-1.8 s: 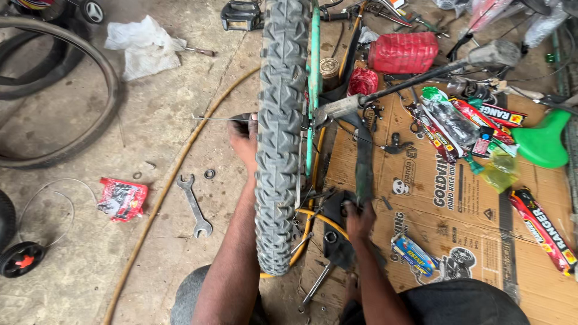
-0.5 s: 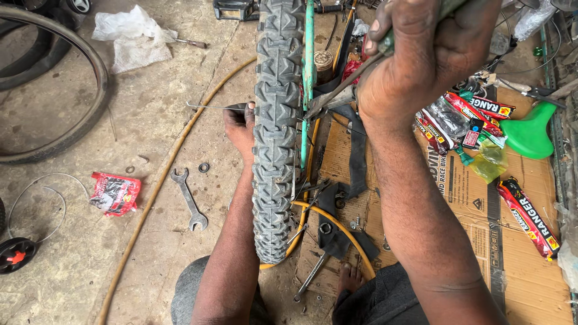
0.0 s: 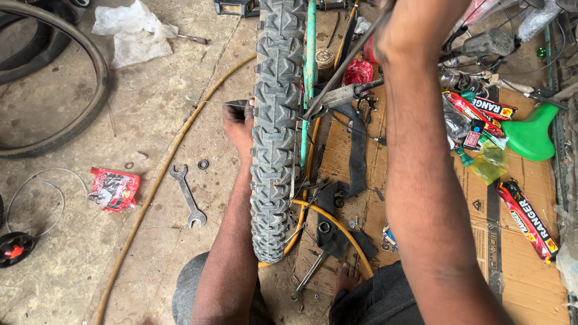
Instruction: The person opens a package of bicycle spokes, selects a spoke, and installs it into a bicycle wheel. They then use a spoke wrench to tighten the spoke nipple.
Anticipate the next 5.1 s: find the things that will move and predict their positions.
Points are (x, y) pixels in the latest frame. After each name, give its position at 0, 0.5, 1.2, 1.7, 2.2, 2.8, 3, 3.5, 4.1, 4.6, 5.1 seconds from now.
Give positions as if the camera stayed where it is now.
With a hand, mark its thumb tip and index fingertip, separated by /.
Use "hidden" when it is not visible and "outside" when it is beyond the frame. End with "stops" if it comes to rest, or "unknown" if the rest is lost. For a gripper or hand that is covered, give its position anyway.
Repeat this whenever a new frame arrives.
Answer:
thin silver bicycle spoke: (242, 107) (243, 107) (298, 117) (298, 116) (305, 119) (312, 119) (327, 125) (293, 158) (284, 159) (285, 159) (288, 163)
left hand: (250, 102)/(243, 103) (256, 109)/(248, 107) (229, 104)/(226, 96) (260, 154)/(262, 146) (266, 165)/(268, 157) (277, 147)/(278, 138) (283, 145)/(285, 136) (262, 168)/(267, 160) (252, 210)/(252, 198) (256, 199)/(263, 199) (265, 210)/(263, 198)

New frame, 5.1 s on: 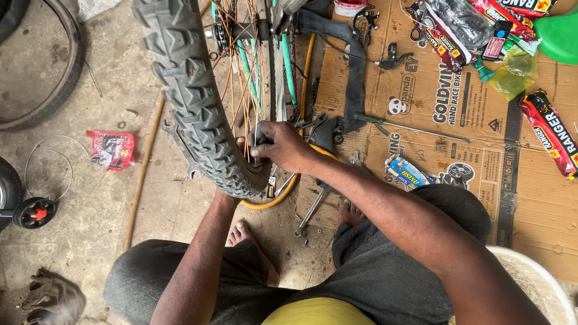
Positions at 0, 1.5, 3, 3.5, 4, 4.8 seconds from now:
left hand: (251, 154)/(247, 142) (226, 115)/(229, 110) (247, 145)/(247, 140) (247, 146)/(247, 141) (250, 146)/(250, 140) (266, 194)/(238, 171)
right hand: (252, 154)/(254, 148) (259, 109)/(251, 91) (264, 143)/(260, 135) (266, 140)/(267, 136) (263, 139)/(267, 135) (267, 145)/(260, 125)

